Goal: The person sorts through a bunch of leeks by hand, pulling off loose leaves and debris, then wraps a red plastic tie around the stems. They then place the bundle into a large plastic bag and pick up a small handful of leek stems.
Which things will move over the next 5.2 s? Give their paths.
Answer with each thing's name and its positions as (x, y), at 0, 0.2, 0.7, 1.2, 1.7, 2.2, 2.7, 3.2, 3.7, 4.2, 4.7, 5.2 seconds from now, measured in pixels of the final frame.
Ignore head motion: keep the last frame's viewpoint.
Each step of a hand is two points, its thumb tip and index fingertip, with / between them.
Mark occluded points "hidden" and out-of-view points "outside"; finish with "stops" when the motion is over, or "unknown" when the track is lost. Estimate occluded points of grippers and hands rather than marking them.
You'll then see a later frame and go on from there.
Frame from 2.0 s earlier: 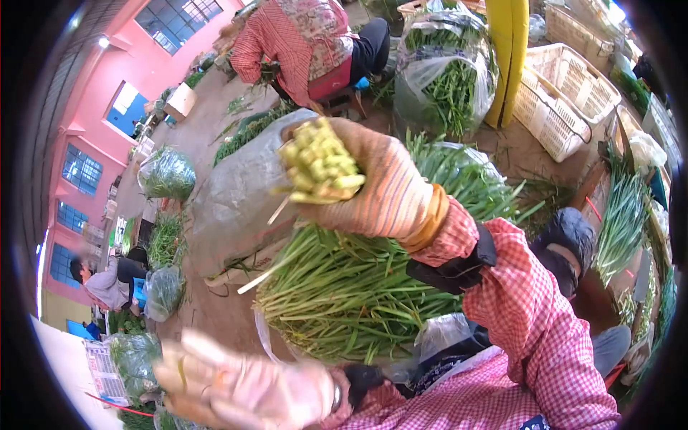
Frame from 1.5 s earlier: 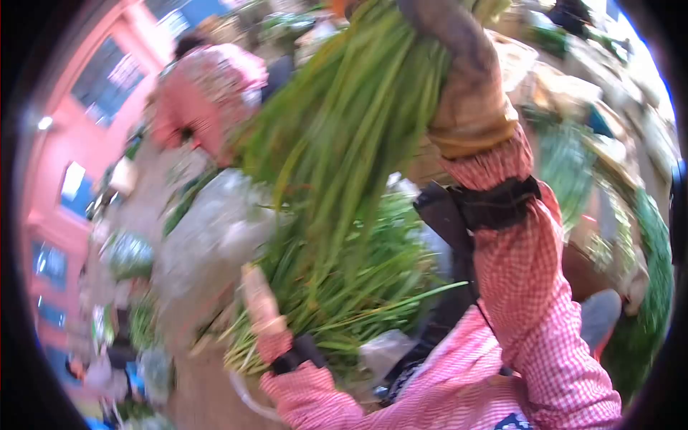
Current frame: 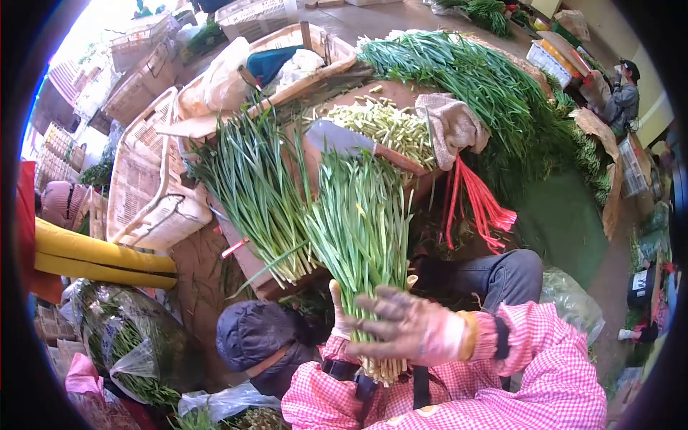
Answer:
bunch of green leeks: (363, 253) (374, 264) (395, 238) (394, 122) (352, 88) (409, 132) (465, 157) (479, 237) (472, 277) (333, 285) (347, 311) (291, 323)
left hand: (329, 289)/(380, 267) (349, 290)/(400, 267) (395, 312)/(400, 283) (415, 145)/(420, 99) (346, 112)/(333, 74) (392, 126)/(348, 63) (396, 160)/(333, 55) (468, 220)/(458, 139) (505, 258)/(491, 192) (244, 138)/(287, 131) (174, 215)/(209, 198) unknown
right hand: (390, 343)/(358, 333) (444, 269)/(423, 260) (414, 182)/(385, 182) (405, 106)/(387, 47) (334, 120)/(323, 41) (374, 59)/(355, 28) (445, 104)/(407, 87) (474, 79)/(392, 71) (493, 262)/(417, 108) (408, 335)/(397, 277) (421, 293)/(418, 288) (417, 295)/(419, 283)

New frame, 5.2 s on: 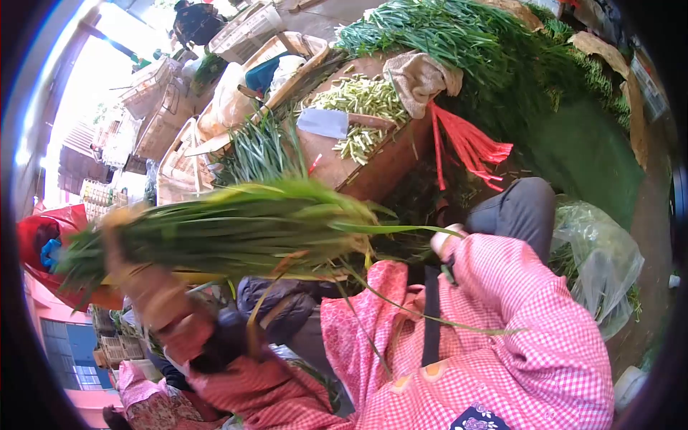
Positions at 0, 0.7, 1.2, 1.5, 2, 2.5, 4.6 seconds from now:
bunch of green leeks: (237, 231) (246, 286) (267, 292) (275, 293) (276, 299) (271, 294) (273, 293)
left hand: (109, 221)/(122, 210) (149, 329)/(152, 307) (210, 360)/(208, 346) (217, 362)/(215, 348) (209, 362)/(205, 349) (214, 359)/(211, 347) (219, 360)/(218, 346)
right hand: (418, 241)/(419, 230) (333, 271)/(328, 265) (329, 252)/(321, 239) (393, 204)/(392, 200) (292, 310)/(286, 304) (396, 246)/(391, 223) (399, 257)/(393, 246)

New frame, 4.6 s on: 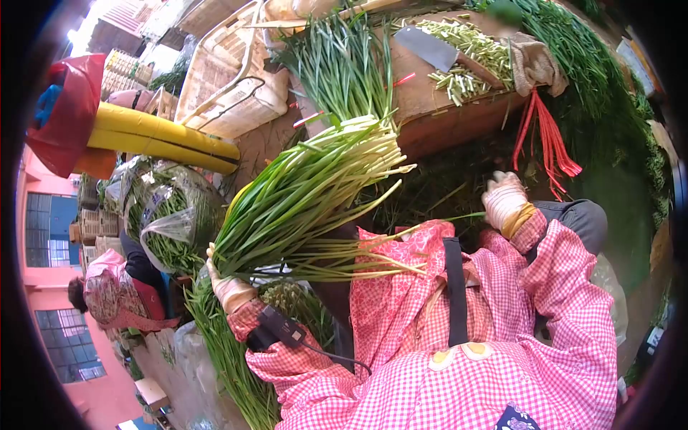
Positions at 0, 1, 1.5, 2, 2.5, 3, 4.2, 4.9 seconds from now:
bunch of green leeks: (301, 199) (293, 196) (293, 194) (294, 193) (294, 191) (295, 205) (283, 230) (289, 232)
left hand: (207, 262)/(211, 245) (202, 259)/(203, 244) (206, 257)/(208, 242) (209, 257)/(214, 238) (213, 255)/(221, 239) (204, 257)/(207, 240) (178, 268)/(176, 246) (177, 263)/(178, 244)
right hand: (472, 214)/(467, 200) (394, 200)/(388, 188) (379, 234)/(376, 223) (386, 170)/(374, 164) (385, 190)/(386, 147) (478, 146)/(470, 146) (337, 214)/(336, 197) (380, 237)/(399, 213)

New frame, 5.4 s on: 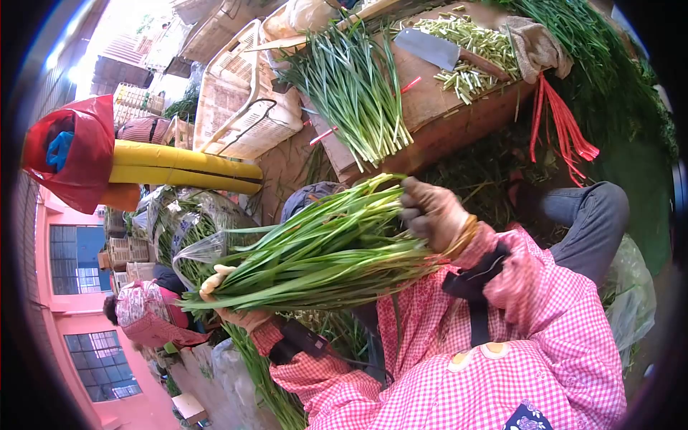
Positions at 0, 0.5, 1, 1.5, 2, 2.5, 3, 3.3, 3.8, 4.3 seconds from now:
bunch of green leeks: (317, 253) (319, 255) (325, 259) (312, 258) (321, 261) (330, 263) (331, 267) (330, 280) (336, 265) (324, 248)
left hand: (206, 290)/(210, 286) (212, 299)/(216, 294) (212, 289)/(214, 288) (204, 294)/(213, 293) (210, 300)/(208, 281) (217, 302)/(212, 285) (221, 314)/(214, 307) (220, 312)/(217, 313) (217, 301)/(214, 293) (239, 297)/(227, 278)
right hand: (406, 189)/(408, 205) (415, 219)/(410, 209) (466, 185)/(468, 176) (376, 233)/(370, 177) (392, 221)/(392, 209) (462, 190)/(455, 171) (401, 202)/(396, 191) (362, 229)/(339, 203) (440, 236)/(435, 209) (417, 162)/(403, 158)

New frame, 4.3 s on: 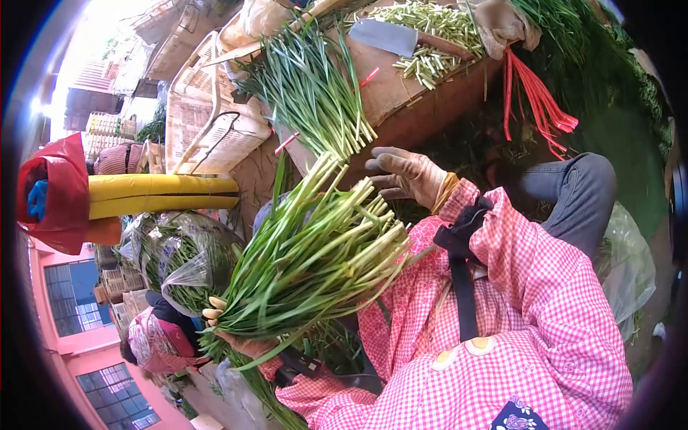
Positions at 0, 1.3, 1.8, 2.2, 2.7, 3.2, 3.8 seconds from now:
bunch of green leeks: (301, 258) (311, 245) (317, 252) (315, 254) (313, 258) (310, 247) (304, 263)
left hand: (226, 318)/(211, 303) (246, 302)/(228, 291) (235, 315)/(234, 292) (234, 309)/(234, 288) (235, 311)/(237, 292) (231, 308)/(229, 291) (218, 311)/(213, 289)
right hand: (378, 162)/(365, 158) (346, 191)/(348, 184) (466, 112)/(446, 121) (352, 172)/(338, 184) (337, 211)/(320, 209) (481, 154)/(484, 140) (370, 253)/(369, 231)

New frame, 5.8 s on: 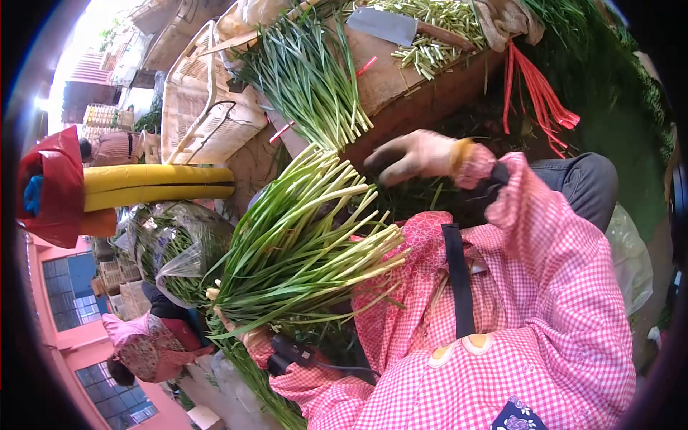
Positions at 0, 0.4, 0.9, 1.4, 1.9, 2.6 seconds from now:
left hand: (233, 298)/(219, 282) (231, 301)/(221, 286) (230, 304)/(222, 287) (221, 307)/(221, 290) (229, 307)/(236, 289) (229, 307)/(236, 292)
right hand: (388, 176)/(378, 159) (435, 131)/(437, 137) (377, 184)/(370, 171) (334, 211)/(326, 193) (375, 237)/(361, 209) (345, 235)/(335, 225)

